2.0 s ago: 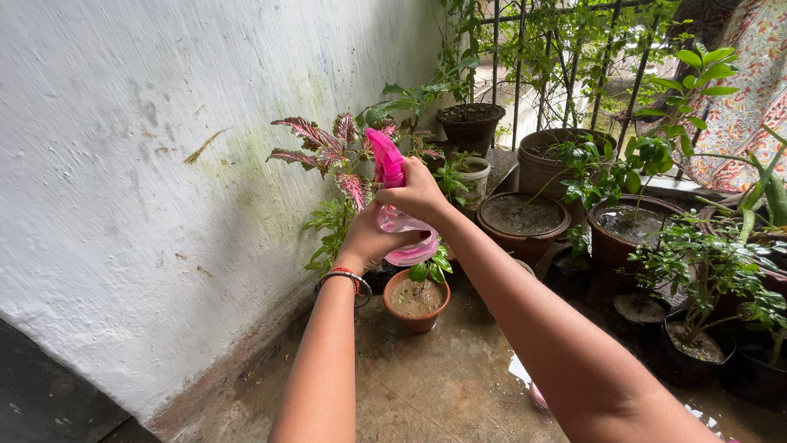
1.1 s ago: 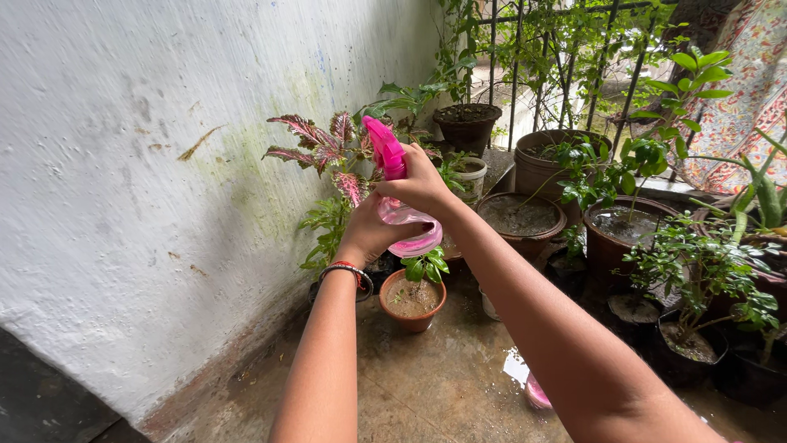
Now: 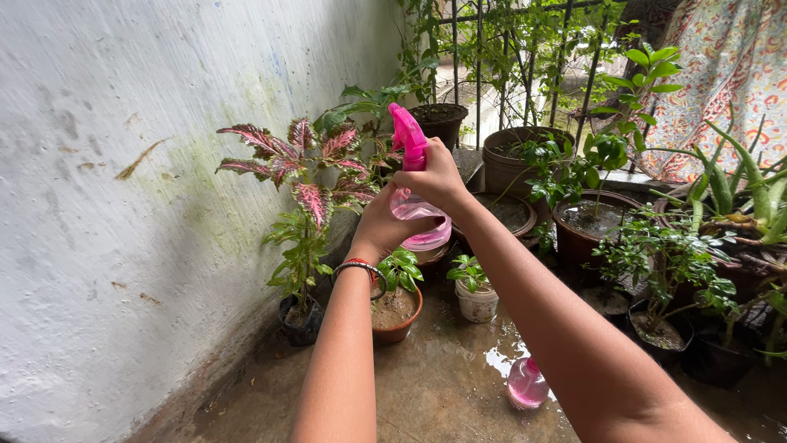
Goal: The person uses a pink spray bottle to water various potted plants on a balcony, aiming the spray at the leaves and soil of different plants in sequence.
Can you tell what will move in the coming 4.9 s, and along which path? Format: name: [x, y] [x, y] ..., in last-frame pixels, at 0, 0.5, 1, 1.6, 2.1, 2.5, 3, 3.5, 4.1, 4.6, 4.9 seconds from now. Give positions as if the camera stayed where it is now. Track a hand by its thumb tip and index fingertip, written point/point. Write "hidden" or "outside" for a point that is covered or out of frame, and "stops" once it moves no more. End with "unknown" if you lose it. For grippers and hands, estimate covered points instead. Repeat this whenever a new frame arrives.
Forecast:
pink spray bottle: [417, 186] [470, 176] [549, 157] [507, 190] [445, 198] [434, 187] [432, 180] [444, 173] [456, 144] [416, 144] [409, 148]
left hand: [437, 222]/[413, 183] [490, 214]/[470, 176] [569, 204]/[536, 164] [527, 223]/[503, 186] [469, 233]/[442, 196] [459, 222]/[432, 182] [458, 220]/[430, 176] [464, 211]/[441, 163] [474, 174]/[454, 146] [434, 165]/[427, 148] [427, 169]/[421, 152]
right hand: [398, 179]/[400, 149] [454, 169]/[454, 147] [535, 149]/[540, 129] [493, 181]/[500, 166] [430, 190]/[437, 177] [417, 179]/[425, 159] [413, 173]/[418, 152] [426, 162]/[432, 145] [441, 132]/[443, 122] [399, 131]/[405, 126] [392, 137]/[397, 132]

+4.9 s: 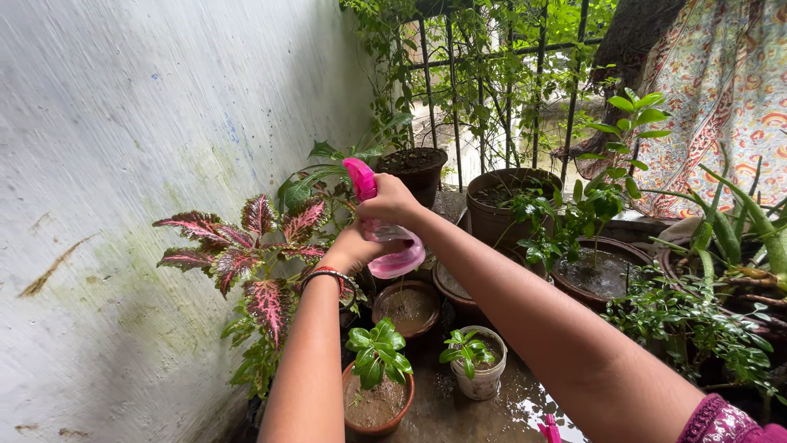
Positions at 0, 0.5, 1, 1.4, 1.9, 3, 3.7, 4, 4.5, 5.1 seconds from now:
pink spray bottle: [382, 223] [404, 208] [447, 210] [442, 250] [442, 298] [431, 329] [446, 331] [448, 332] [446, 330] [429, 311]
left hand: [405, 248]/[397, 225] [424, 239]/[414, 215] [468, 239]/[459, 214] [468, 279]/[452, 247] [469, 333]/[442, 294] [456, 365]/[439, 334] [470, 368]/[459, 335] [470, 371]/[458, 341] [469, 365]/[457, 326] [457, 345]/[436, 306]
right hand: [362, 212]/[368, 204] [386, 197]/[387, 178] [429, 198]/[436, 190] [421, 240]/[424, 225] [421, 287]/[423, 273] [412, 319]/[415, 303] [428, 320]/[435, 304] [431, 325]/[435, 309] [430, 323]/[431, 302] [411, 297]/[416, 275]

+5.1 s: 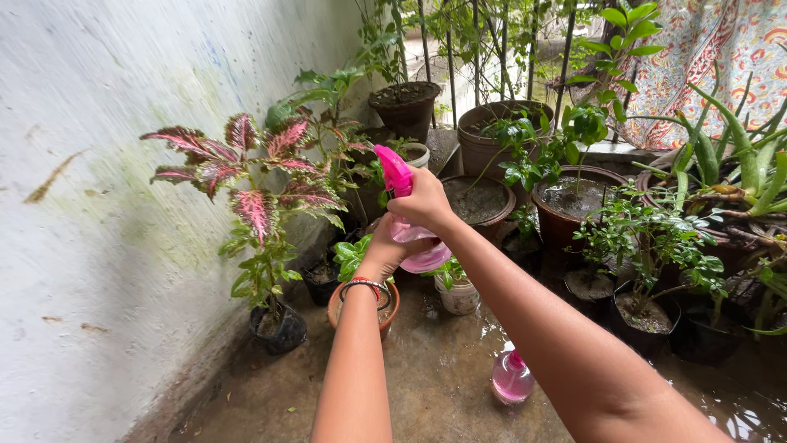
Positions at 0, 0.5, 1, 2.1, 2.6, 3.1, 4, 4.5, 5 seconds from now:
pink spray bottle: [409, 215] [365, 207] [331, 206] [306, 212] [325, 207] [345, 203] [289, 220] [288, 219] [344, 203]
left hand: [434, 244]/[416, 213] [393, 237]/[371, 198] [356, 240]/[342, 206] [333, 245]/[316, 206] [352, 241]/[333, 203] [372, 241]/[345, 199] [316, 256]/[302, 220] [314, 254]/[300, 217] [371, 241]/[356, 202]
right hand: [393, 202]/[397, 183] [343, 198]/[347, 180] [299, 207]/[306, 186] [281, 210]/[290, 189] [302, 206]/[298, 176] [321, 201]/[323, 179] [263, 215]/[267, 196] [260, 215]/[271, 191] [322, 198]/[331, 175]

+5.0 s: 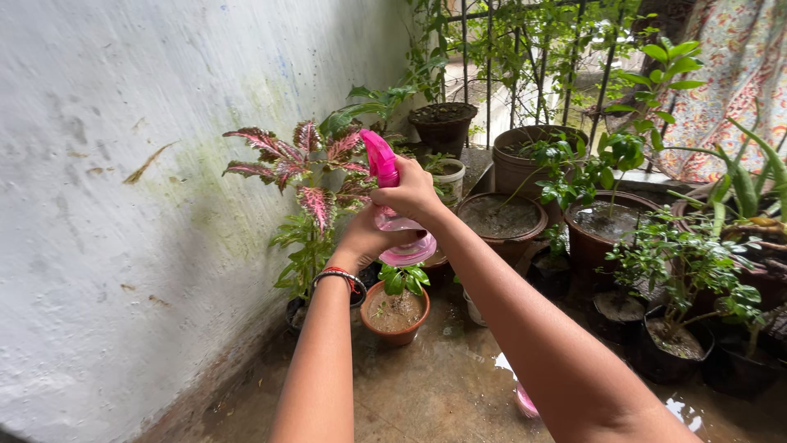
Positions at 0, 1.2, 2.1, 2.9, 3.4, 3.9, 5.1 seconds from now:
pink spray bottle: [395, 203] [439, 208] [474, 231] [448, 214] [442, 205] [462, 199] [556, 206]
left hand: [417, 238]/[404, 203] [461, 240]/[441, 205] [490, 261]/[482, 239] [469, 246]/[452, 213] [466, 238]/[441, 196] [483, 236]/[461, 196] [574, 240]/[556, 203]
right hand: [376, 196]/[384, 177] [423, 199]/[430, 186] [459, 220]/[465, 211] [431, 208]/[430, 185] [426, 199]/[422, 174] [447, 195]/[440, 166] [541, 195]/[540, 177]

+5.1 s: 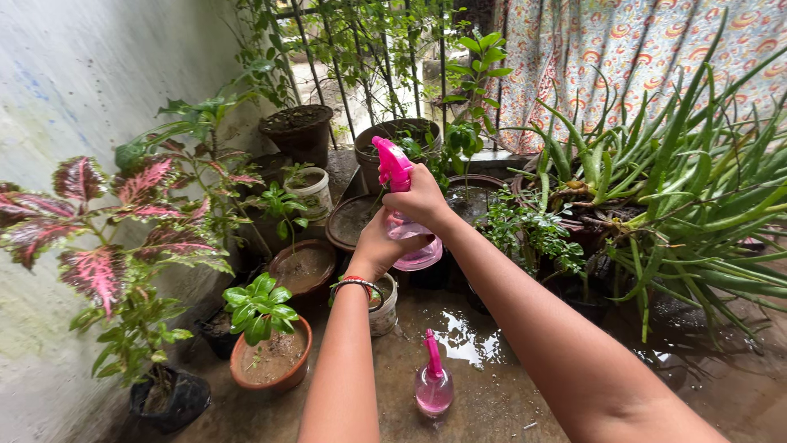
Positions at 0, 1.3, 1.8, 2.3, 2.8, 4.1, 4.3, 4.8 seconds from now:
pink spray bottle: [406, 207] [456, 212] [456, 198] [476, 187] [537, 174] [547, 182] [530, 185] [484, 195]
left hand: [428, 240]/[408, 202] [474, 244]/[458, 215] [471, 235]/[446, 199] [490, 225]/[467, 190] [556, 215]/[530, 178] [560, 220]/[535, 183] [543, 222]/[520, 186] [505, 231]/[481, 198]
right hand: [388, 199]/[385, 179] [444, 202]/[449, 190] [444, 186]/[454, 168] [465, 175]/[471, 156] [524, 161]/[533, 145] [534, 169]/[544, 154] [515, 172]/[526, 158] [471, 183]/[480, 171]

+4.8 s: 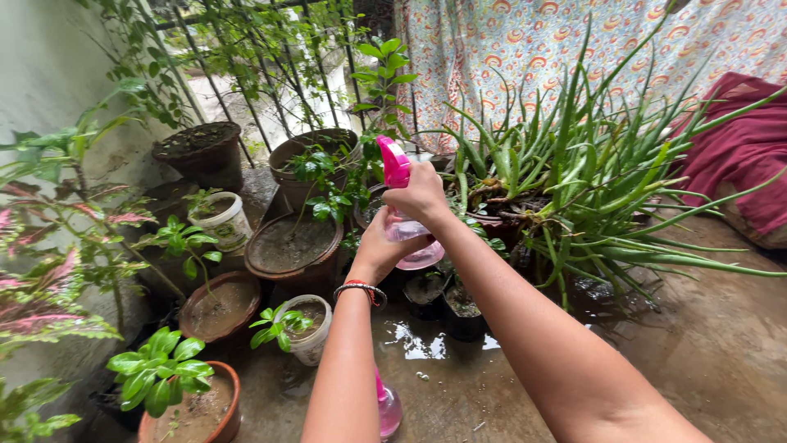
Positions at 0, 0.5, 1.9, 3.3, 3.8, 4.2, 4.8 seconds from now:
pink spray bottle: [406, 207] [365, 219] [361, 194] [617, 192] [638, 194] [635, 193] [643, 185]
left hand: [429, 241]/[404, 210] [391, 253]/[368, 216] [385, 237]/[364, 193] [638, 241]/[617, 193] [663, 243]/[634, 198] [664, 240]/[637, 191] [666, 229]/[616, 180]
right hand: [391, 196]/[399, 182] [349, 214]/[354, 193] [345, 185]/[357, 178] [598, 170]/[613, 165] [621, 178]/[632, 173] [616, 177]/[625, 176] [626, 167]/[633, 165]

